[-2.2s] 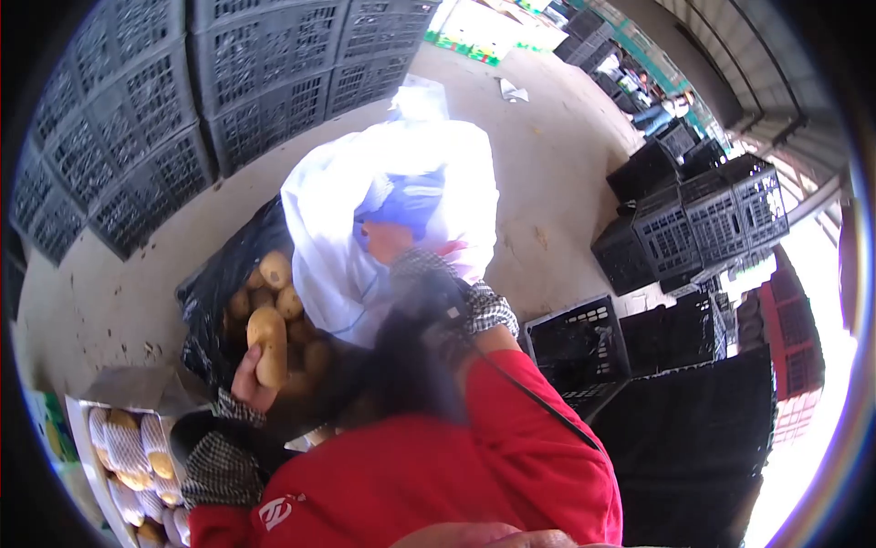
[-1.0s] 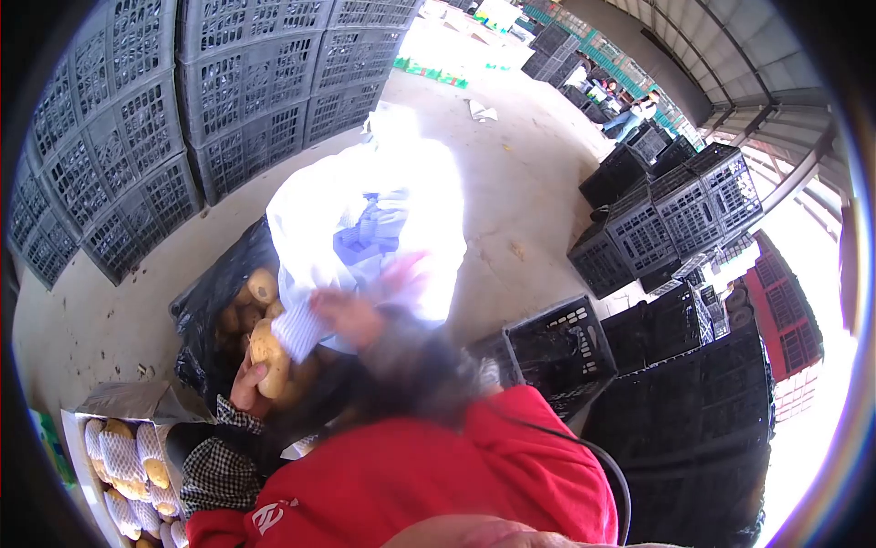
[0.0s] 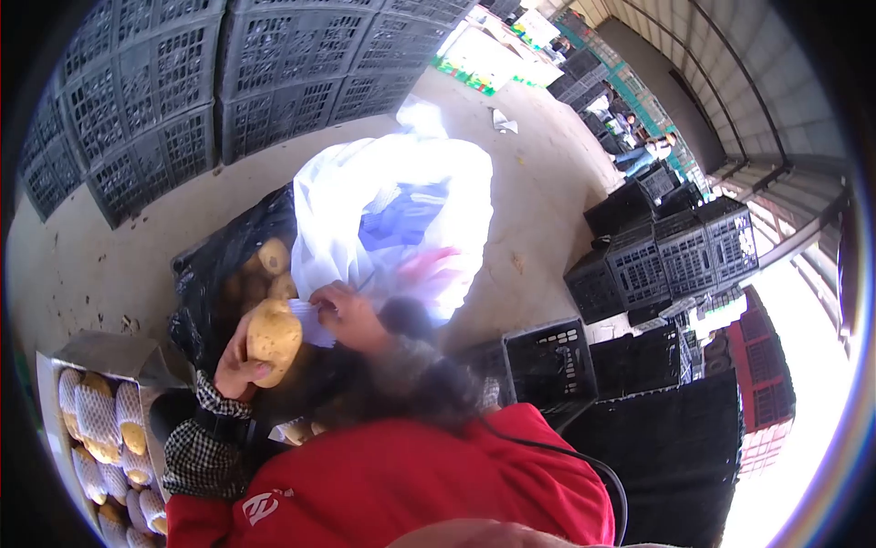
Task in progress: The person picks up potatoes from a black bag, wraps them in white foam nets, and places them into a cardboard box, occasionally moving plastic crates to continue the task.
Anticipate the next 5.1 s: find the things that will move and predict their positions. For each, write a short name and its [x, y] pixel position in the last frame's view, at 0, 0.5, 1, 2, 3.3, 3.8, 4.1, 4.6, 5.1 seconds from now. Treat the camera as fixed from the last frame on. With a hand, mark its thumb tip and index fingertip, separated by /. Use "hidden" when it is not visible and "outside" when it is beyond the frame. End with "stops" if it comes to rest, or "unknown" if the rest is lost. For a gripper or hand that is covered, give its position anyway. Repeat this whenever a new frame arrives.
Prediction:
long yellow potato: [272, 341] [286, 353] [302, 372] [112, 455] hidden hidden hidden hidden hidden
white foam net: [312, 322] [296, 328] [281, 333] [112, 457] hidden hidden hidden hidden hidden
large yellow potato: hidden hidden hidden hidden hidden [284, 376] [266, 351] [246, 325] [252, 323]
left hand: [269, 373]/[271, 306] [283, 383]/[281, 322] [298, 403]/[303, 341] [120, 467]/[107, 439] [279, 375]/[286, 355] [277, 385]/[289, 355] [265, 369]/[252, 322] [207, 333]/[233, 309] [217, 346]/[240, 321]
right hand: [325, 310]/[318, 302] [313, 315]/[308, 308] [296, 323]/[295, 318] [271, 354]/[265, 352] [364, 462]/[361, 477] [361, 434]/[373, 445] [347, 272]/[333, 268] [421, 216]/[421, 209] [425, 215]/[420, 210]

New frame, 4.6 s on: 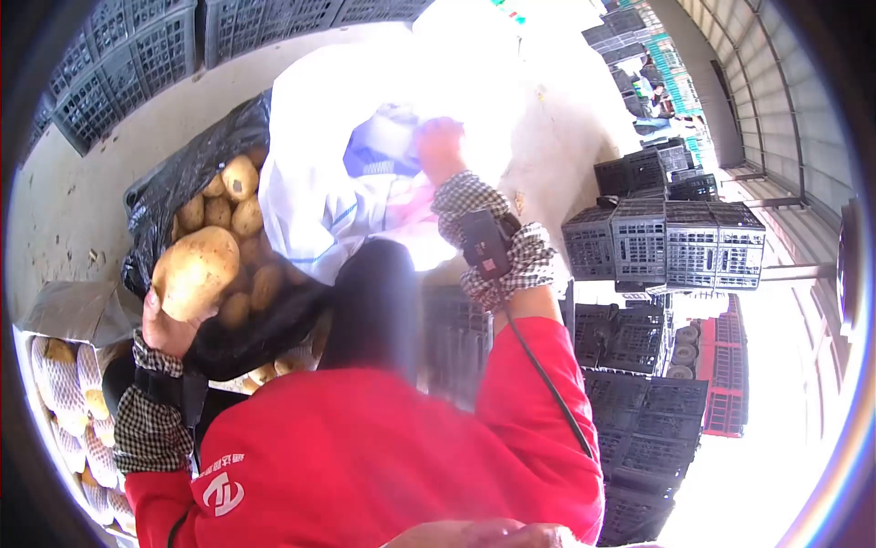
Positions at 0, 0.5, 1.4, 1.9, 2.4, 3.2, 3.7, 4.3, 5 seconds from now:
large yellow potato: [196, 273] [201, 274] [238, 373] [218, 329] [249, 348] hidden hidden hidden hidden
white foam net: hidden hidden [251, 294] [209, 335] [249, 344] hidden hidden hidden hidden
left hand: [150, 290]/[183, 252] [160, 307]/[189, 269] [189, 397]/[218, 336] [200, 360]/[196, 318] [199, 386]/[207, 331] unknown
right hand: [424, 145]/[425, 137] [429, 152]/[424, 145] [264, 280]/[257, 276] [219, 406]/[207, 388] [264, 327]/[244, 294] [179, 383]/[166, 372] [309, 241]/[299, 215] [360, 194]/[360, 172] [350, 187]/[357, 178]

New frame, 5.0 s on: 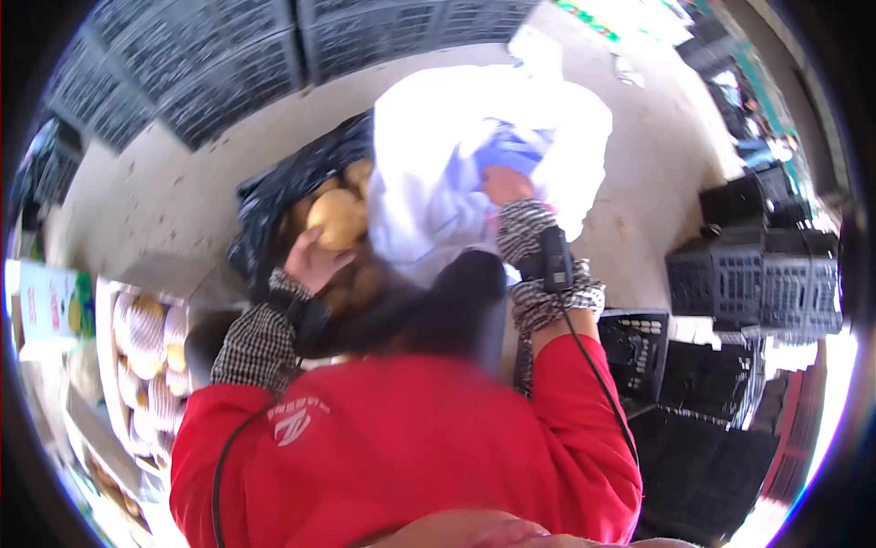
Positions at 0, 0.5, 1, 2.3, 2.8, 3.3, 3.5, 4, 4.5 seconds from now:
oval yellow potato: [337, 219] [331, 284] [282, 362] hidden hidden hidden hidden hidden hidden
white foam net: hidden [500, 168] [319, 265] hidden hidden hidden hidden hidden hidden
oblong yellow potato: hidden hidden hidden hidden hidden hidden [339, 251] [303, 346] [278, 426]
white foam net: hidden hidden hidden hidden hidden hidden hidden [397, 301] [285, 382]
left hand: [315, 228]/[340, 217] [317, 309]/[345, 249] [266, 392]/[282, 315] [302, 276]/[303, 248] [352, 260]/[343, 229] [357, 263]/[337, 223] [346, 264]/[324, 232] [299, 363]/[299, 310] [277, 448]/[272, 395]
right hand: [479, 184]/[485, 177] [497, 182]/[491, 170] [319, 282]/[308, 262] [484, 210]/[481, 197] [474, 207]/[471, 185] [493, 245]/[505, 210] [464, 263]/[469, 233] [403, 293]/[394, 280] [280, 376]/[273, 367]

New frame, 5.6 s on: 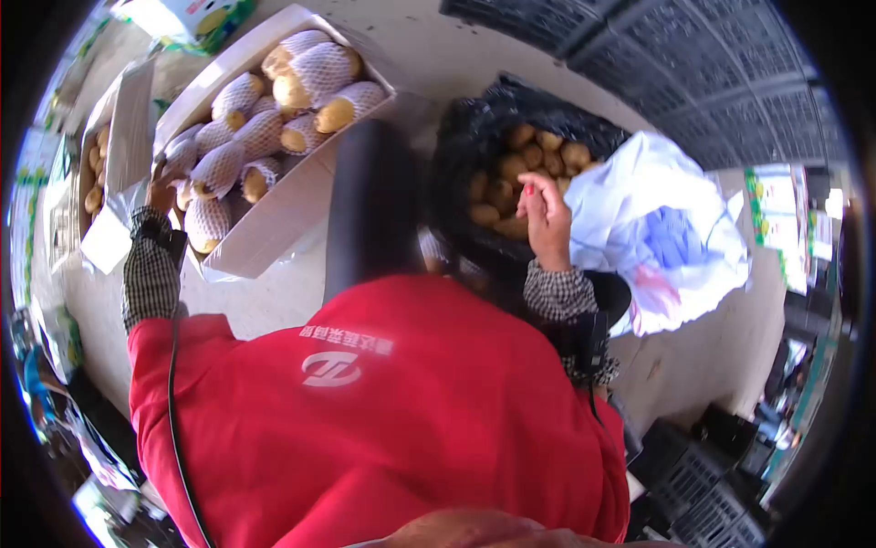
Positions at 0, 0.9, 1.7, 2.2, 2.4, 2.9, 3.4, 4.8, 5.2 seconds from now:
yellow potato: hidden hidden hidden [576, 215] [576, 256] [485, 148] [243, 186] [260, 123] [260, 123]
white foam net: hidden hidden [631, 229] [608, 233] [582, 211] [499, 124] [247, 180] [262, 123] [262, 123]
left hand: [168, 187]/[180, 174] [517, 207]/[525, 190] [510, 229]/[511, 209] [586, 236]/[604, 208] [573, 269]/[599, 240] [485, 144]/[485, 126] [242, 213]/[235, 206] [514, 226]/[524, 211] [512, 228]/[523, 211]
right hand: [530, 191]/[523, 179] [682, 272]/[680, 264] [642, 233]/[645, 220] [628, 228]/[631, 218] [606, 215]/[603, 203] [509, 163]/[508, 148] [499, 180]/[491, 170] [671, 261]/[671, 251] [636, 227]/[641, 221]

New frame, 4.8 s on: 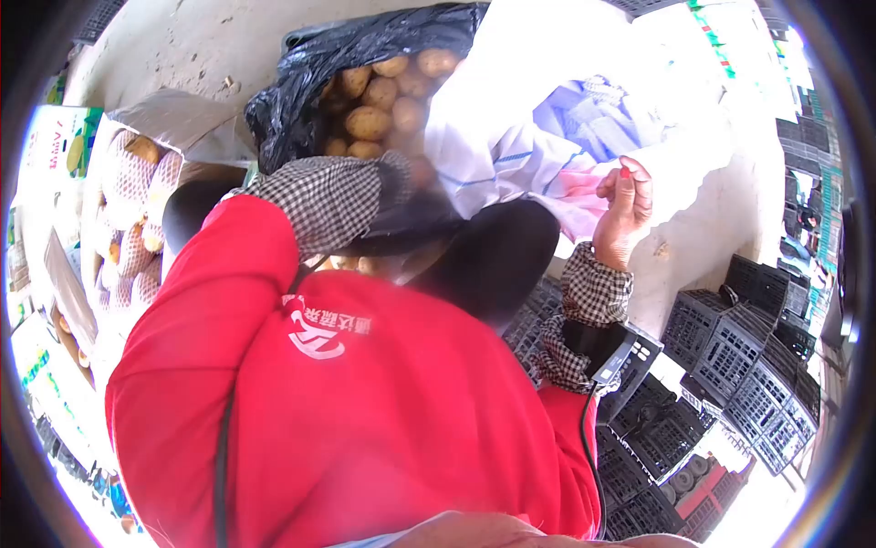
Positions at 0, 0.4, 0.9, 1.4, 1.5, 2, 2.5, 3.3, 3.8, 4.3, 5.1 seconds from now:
large dark-spotted potato: hidden hidden hidden [388, 164] [384, 164] [345, 226] [278, 256] [135, 259] stops
white foam net: hidden hidden [574, 121] [562, 160] [529, 157] [462, 156] [287, 195] [135, 259] stops
small yellow potato: hidden hidden hidden hidden hidden hidden hidden hidden hidden [380, 118] [361, 194]
white foam net: hidden hidden hidden hidden hidden hidden hidden hidden hidden [597, 115] [447, 156]
left hand: [415, 185]/[422, 160] [414, 189]/[422, 160] [413, 197]/[425, 164] [391, 190]/[419, 147] [380, 216]/[427, 129] [313, 304]/[350, 176] [207, 320]/[283, 197] [120, 261]/[117, 240] [378, 132]/[370, 110] [379, 106]/[384, 111] [343, 225]/[391, 153]
right hand: [623, 174]/[619, 159] [565, 127]/[570, 116] [582, 121]/[587, 104] [587, 155]/[583, 135] [558, 154]/[550, 137] [450, 171]/[431, 151] [339, 183]/[335, 145] [402, 136]/[398, 131] [597, 162]/[596, 156] [587, 135]/[586, 130] [469, 145]/[455, 132]

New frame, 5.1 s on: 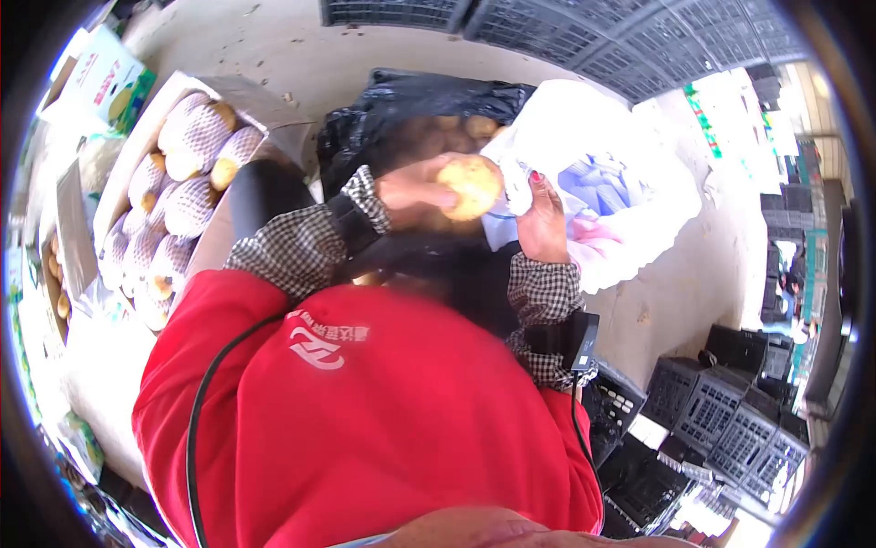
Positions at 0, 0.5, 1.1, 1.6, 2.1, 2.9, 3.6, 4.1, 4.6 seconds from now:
small yellow potato: [467, 188] [394, 186] [149, 181] hidden hidden hidden hidden hidden hidden
white foam net: [513, 185] [429, 158] [145, 176] hidden hidden hidden hidden hidden hidden
yellow potato: hidden hidden hidden hidden hidden hidden [480, 180] [349, 164] [142, 225]
white foam net: hidden hidden hidden hidden hidden [596, 187] [543, 176] [351, 159] [145, 225]
left hand: [459, 200]/[486, 169] [399, 206]/[397, 137] [146, 192]/[146, 163] [415, 193]/[416, 186] [403, 155]/[405, 152] [387, 191]/[384, 179] [464, 193]/[501, 163] [362, 185]/[348, 129] [144, 233]/[146, 205]
right hand: [531, 179]/[520, 170] [434, 162]/[433, 150] [498, 161]/[493, 148] [570, 188]/[570, 175] [559, 186]/[556, 175] [586, 205]/[584, 192] [536, 173]/[536, 160] [347, 188]/[339, 174] [477, 160]/[469, 148]

